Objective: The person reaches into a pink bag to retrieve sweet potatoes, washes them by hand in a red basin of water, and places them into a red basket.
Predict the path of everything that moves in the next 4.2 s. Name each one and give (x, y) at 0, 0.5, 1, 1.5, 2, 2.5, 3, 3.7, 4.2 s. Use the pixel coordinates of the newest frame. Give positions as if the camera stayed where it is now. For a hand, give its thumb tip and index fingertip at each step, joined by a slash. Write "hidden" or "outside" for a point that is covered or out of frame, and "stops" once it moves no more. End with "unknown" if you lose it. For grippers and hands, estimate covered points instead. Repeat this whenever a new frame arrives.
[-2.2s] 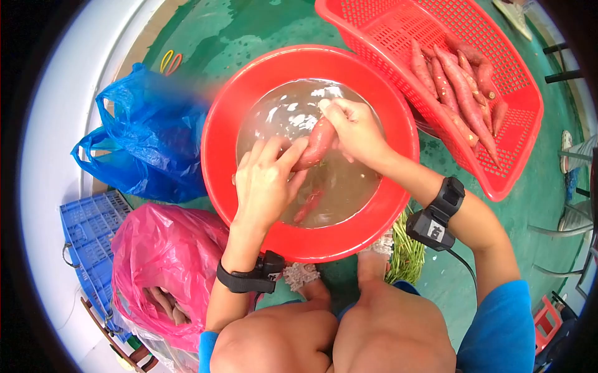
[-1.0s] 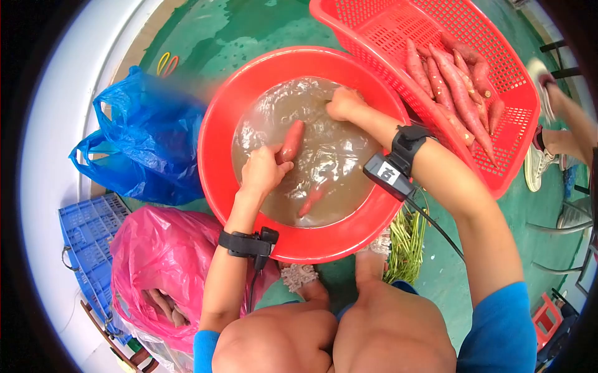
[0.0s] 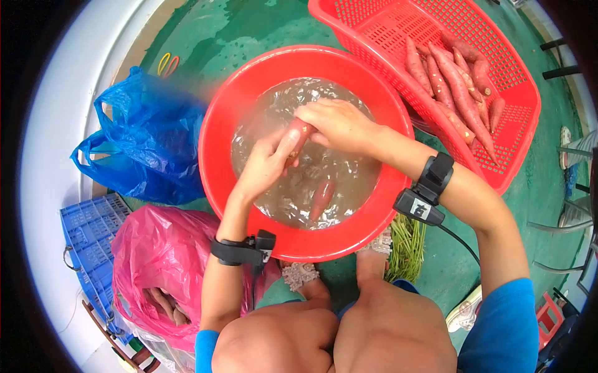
long curved red sweet potato: (295, 143) (301, 144) (292, 158) (303, 148) (285, 164) (271, 157) (279, 148) (275, 142) (269, 130)
left hand: (293, 127)/(302, 149) (300, 130)/(302, 151) (287, 125)/(302, 151) (313, 158)/(303, 129) (285, 135)/(303, 154) (258, 147)/(275, 152) (273, 141)/(287, 142) (264, 131)/(285, 133) (253, 113)/(276, 119)
right hand: (316, 136)/(303, 119) (316, 133)/(311, 125) (311, 137)/(307, 131) (318, 162)/(324, 146) (306, 138)/(308, 131) (326, 119)/(330, 114) (285, 122)/(304, 107) (281, 133)/(301, 130) (277, 117)/(293, 123)

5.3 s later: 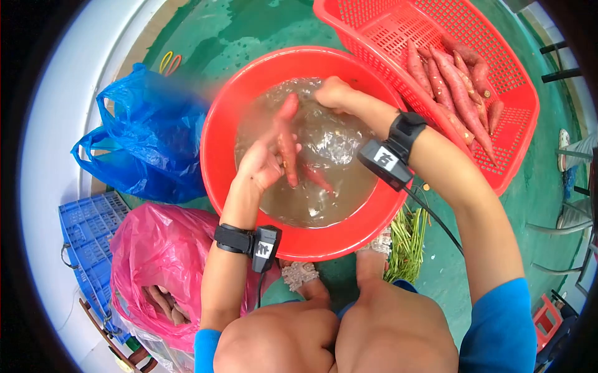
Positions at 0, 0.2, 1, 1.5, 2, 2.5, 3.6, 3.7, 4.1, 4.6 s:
long curved red sweet potato: (285, 138) (285, 142) (292, 126) (295, 127) (294, 132) (286, 129) (298, 135) (283, 150) (275, 149) (279, 142)
left hand: (274, 123)/(286, 128) (280, 124)/(280, 124) (306, 134)/(295, 123) (309, 139)/(295, 128) (305, 148)/(286, 129) (289, 148)/(279, 130) (310, 148)/(294, 130) (279, 133)/(286, 143) (265, 133)/(282, 135) (269, 123)/(289, 128)
right hand: (315, 95)/(322, 95) (312, 97)/(316, 103) (285, 91)/(298, 108) (292, 83)/(299, 111) (288, 88)/(295, 113) (279, 138)/(285, 126) (305, 96)/(303, 135) (314, 90)/(312, 118) (279, 106)/(278, 110) (290, 84)/(296, 109)

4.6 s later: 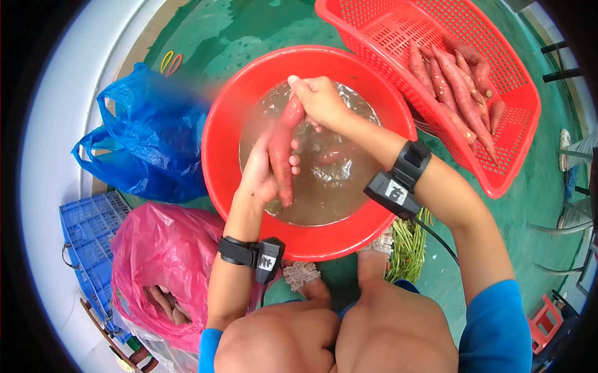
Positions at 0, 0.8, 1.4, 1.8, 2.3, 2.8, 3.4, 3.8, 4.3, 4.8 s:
long curved red sweet potato: (281, 142) (273, 137) (274, 132) (275, 147) (269, 154) (287, 160) (271, 137) (275, 145) (270, 165) (277, 161)
left hand: (270, 122)/(291, 127) (264, 126)/(273, 119) (288, 145)/(272, 117) (264, 129)/(283, 139) (254, 137)/(272, 140) (279, 143)/(288, 145) (253, 120)/(276, 118) (268, 123)/(273, 126) (263, 143)/(264, 148) (280, 148)/(289, 146)
right hand: (291, 83)/(298, 108) (291, 84)/(293, 105) (300, 83)/(300, 115) (286, 105)/(293, 122) (302, 144)/(305, 156) (267, 139)/(268, 147) (292, 152)/(305, 157) (290, 143)/(310, 177) (324, 172)/(322, 165) (292, 150)/(290, 156)

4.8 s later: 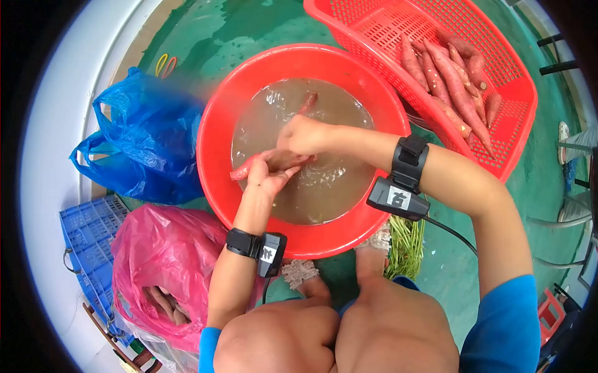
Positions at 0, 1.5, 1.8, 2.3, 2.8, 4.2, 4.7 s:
long curved red sweet potato: (271, 159) (268, 141) (266, 133) (271, 133) (268, 141) (277, 127) (278, 139)
left hand: (274, 146)/(284, 144) (281, 131)/(275, 127) (287, 129)/(279, 128) (286, 128)/(287, 127) (264, 122)/(266, 125) (227, 125)/(265, 132) (246, 128)/(266, 124)
right hand: (285, 148)/(284, 154) (303, 148)/(299, 157) (292, 150)/(310, 163) (294, 153)/(306, 165) (299, 164)/(295, 159) (319, 106)/(323, 156) (317, 149)/(327, 147)

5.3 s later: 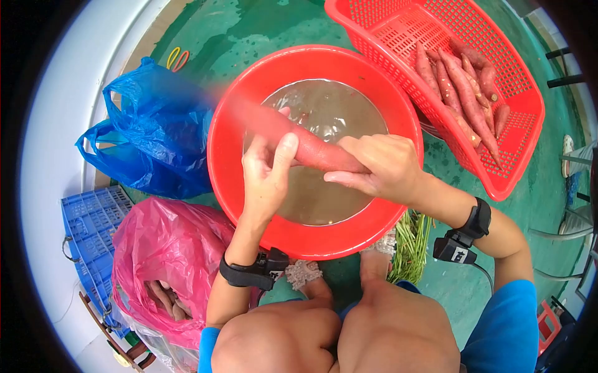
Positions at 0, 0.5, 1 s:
long curved red sweet potato: (297, 143) (283, 144) (294, 161)
left hand: (277, 130)/(288, 115) (280, 131)/(289, 122) (296, 153)/(301, 154)
right hand: (334, 178)/(349, 148) (313, 169)/(323, 153) (297, 158)/(296, 158)

